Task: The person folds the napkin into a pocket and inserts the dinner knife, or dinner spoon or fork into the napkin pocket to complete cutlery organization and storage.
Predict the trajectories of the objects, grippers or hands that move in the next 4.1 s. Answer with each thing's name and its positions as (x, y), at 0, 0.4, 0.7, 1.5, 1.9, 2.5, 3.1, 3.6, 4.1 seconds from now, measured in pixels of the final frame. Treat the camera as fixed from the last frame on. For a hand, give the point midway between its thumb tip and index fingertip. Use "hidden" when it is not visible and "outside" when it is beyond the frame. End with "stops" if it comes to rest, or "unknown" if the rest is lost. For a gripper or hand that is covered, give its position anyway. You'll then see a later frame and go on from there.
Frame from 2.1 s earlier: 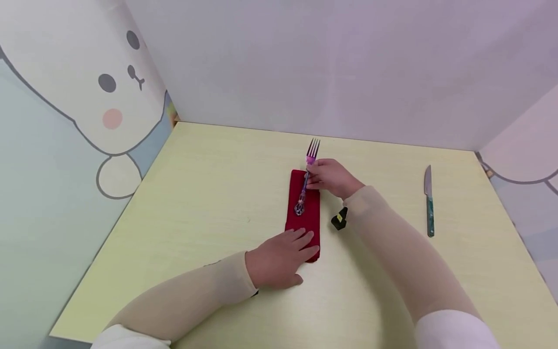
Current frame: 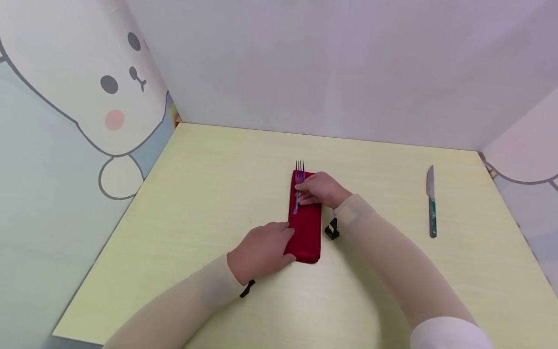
purple metal fork: (298, 191) (300, 193) (299, 197) (299, 203) (297, 203) (299, 204) (299, 204) (299, 205) (300, 209)
right hand: (296, 190) (298, 192) (297, 198) (298, 207) (296, 206) (297, 204) (297, 205) (298, 205) (300, 209)

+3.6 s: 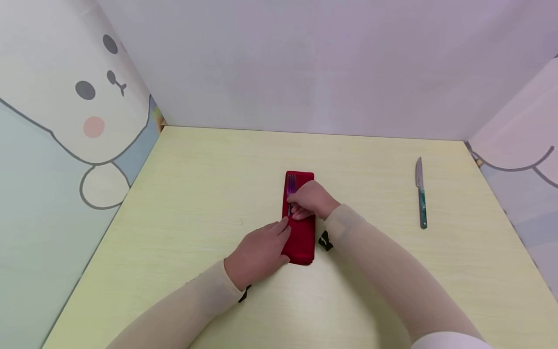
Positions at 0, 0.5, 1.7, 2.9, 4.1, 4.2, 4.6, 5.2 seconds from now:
knife with teal handle: (421, 192) (421, 192) (421, 192) hidden (422, 187) (423, 186) (424, 182) (397, 176)
left hand: (289, 247) (292, 249) (293, 257) (295, 256) unknown
right hand: (289, 205) (291, 208) (325, 199) unknown

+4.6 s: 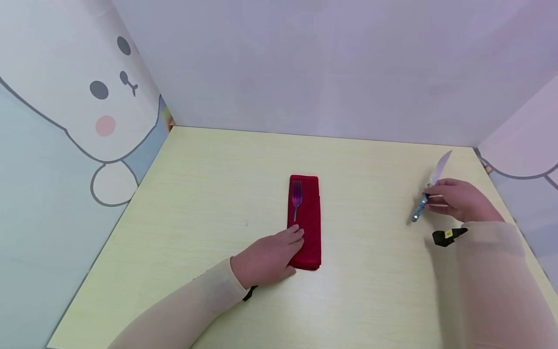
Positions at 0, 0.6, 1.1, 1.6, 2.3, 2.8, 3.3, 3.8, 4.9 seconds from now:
knife with teal handle: (431, 187) (403, 181) (366, 179) (330, 173) (315, 160) (313, 171) (311, 180) (313, 190) (315, 191)
right hand: (429, 190) (403, 179) (367, 175) (331, 168) (315, 159) (314, 169) (314, 183) (315, 194) (319, 161)

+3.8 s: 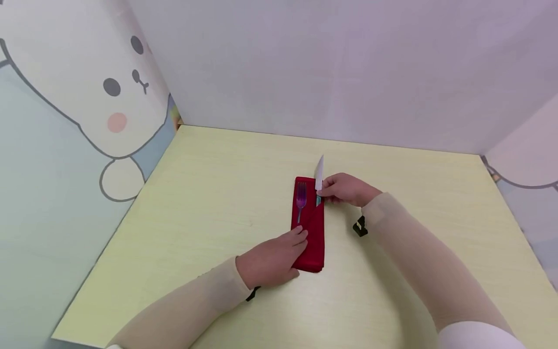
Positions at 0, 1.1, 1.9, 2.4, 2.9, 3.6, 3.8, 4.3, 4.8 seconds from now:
knife with teal handle: (318, 192) (320, 194) (315, 204) stops
right hand: (320, 196) (324, 164) (319, 177) (320, 185) (319, 185) (320, 191) (323, 195) (322, 230) (316, 256)

